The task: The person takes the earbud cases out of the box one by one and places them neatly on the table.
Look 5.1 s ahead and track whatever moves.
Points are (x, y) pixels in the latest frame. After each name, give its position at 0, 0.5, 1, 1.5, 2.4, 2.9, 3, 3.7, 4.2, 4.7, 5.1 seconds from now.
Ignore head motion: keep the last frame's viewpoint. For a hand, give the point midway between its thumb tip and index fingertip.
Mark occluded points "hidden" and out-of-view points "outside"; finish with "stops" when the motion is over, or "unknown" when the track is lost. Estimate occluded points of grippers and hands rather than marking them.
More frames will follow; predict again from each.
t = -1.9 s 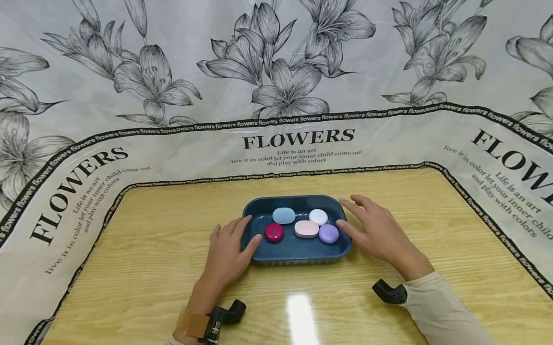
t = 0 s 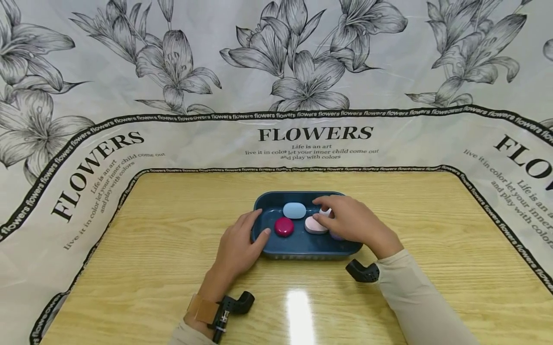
pale pink earbud case: (316, 224) (316, 224) (316, 224) (316, 224) (314, 226) (314, 227) (314, 227) (311, 224) (312, 220) (316, 211) (320, 205)
right hand: (321, 209) (319, 213) (319, 216) (319, 220) (318, 226) (316, 227) (316, 227) (313, 222) (314, 217) (316, 209) (325, 204)

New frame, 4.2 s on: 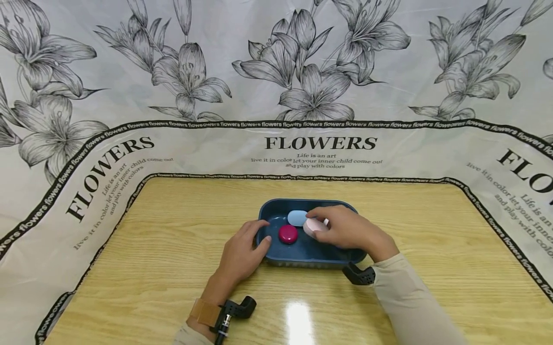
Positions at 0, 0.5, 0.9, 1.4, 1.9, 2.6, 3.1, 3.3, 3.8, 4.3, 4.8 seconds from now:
pale pink earbud case: (315, 228) (320, 219) (324, 213) (333, 214) (346, 212) (357, 209) (371, 206) (377, 205) (386, 208) (390, 209) (388, 216)
right hand: (318, 224) (320, 217) (329, 212) (339, 213) (351, 212) (365, 207) (378, 203) (383, 203) (394, 205) (397, 206) (393, 215)

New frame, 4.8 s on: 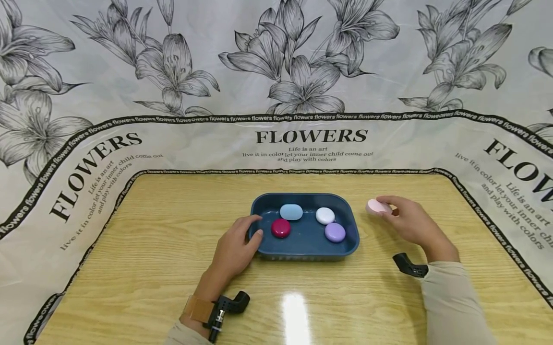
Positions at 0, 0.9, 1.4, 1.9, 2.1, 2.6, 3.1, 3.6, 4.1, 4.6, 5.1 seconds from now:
right hand: (384, 206) (379, 212) (378, 211) (380, 212) (381, 211) (380, 211) (381, 206) (374, 202) (366, 203) (360, 201) (344, 197)

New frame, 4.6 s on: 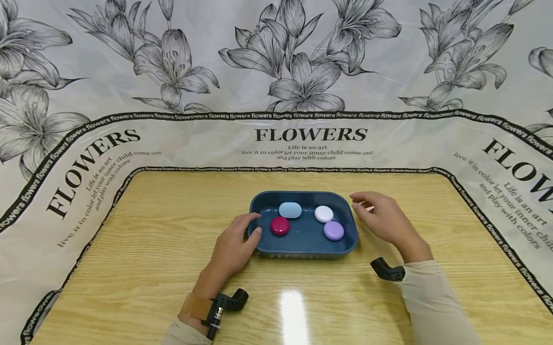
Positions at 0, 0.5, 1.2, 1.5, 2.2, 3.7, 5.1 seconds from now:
right hand: (359, 200) (343, 196) (320, 204) (309, 204) (296, 205) (290, 215) (290, 211)

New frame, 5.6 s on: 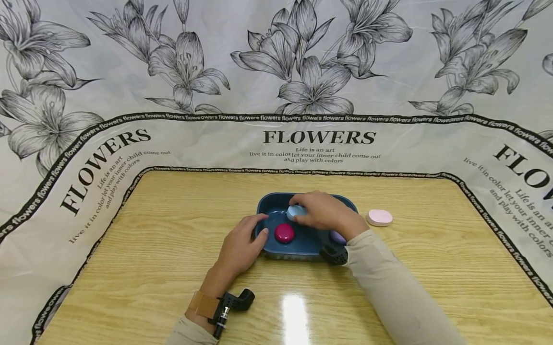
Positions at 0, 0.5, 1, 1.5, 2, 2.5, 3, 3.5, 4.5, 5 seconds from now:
light blue earbud case: (297, 213) (300, 213) (306, 212) (315, 213) (325, 208) (332, 204) (345, 203) (362, 204) (393, 211) (404, 212)
right hand: (299, 210) (302, 210) (308, 209) (318, 209) (328, 205) (332, 201) (343, 200) (360, 198) (394, 204) (404, 205)

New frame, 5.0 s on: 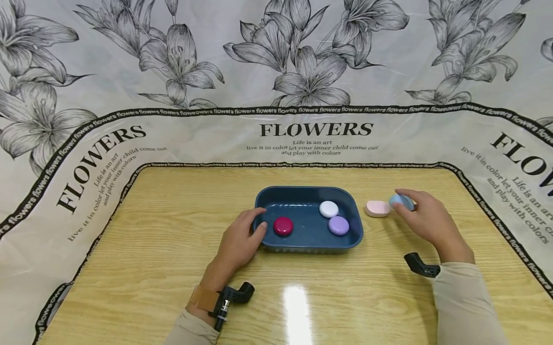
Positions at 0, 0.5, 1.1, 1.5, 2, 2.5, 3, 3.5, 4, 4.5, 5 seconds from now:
right hand: (402, 195) (407, 198) (405, 202) (404, 203) (407, 202) (410, 194) (399, 192) (379, 195) (365, 199) (359, 200) (354, 201)

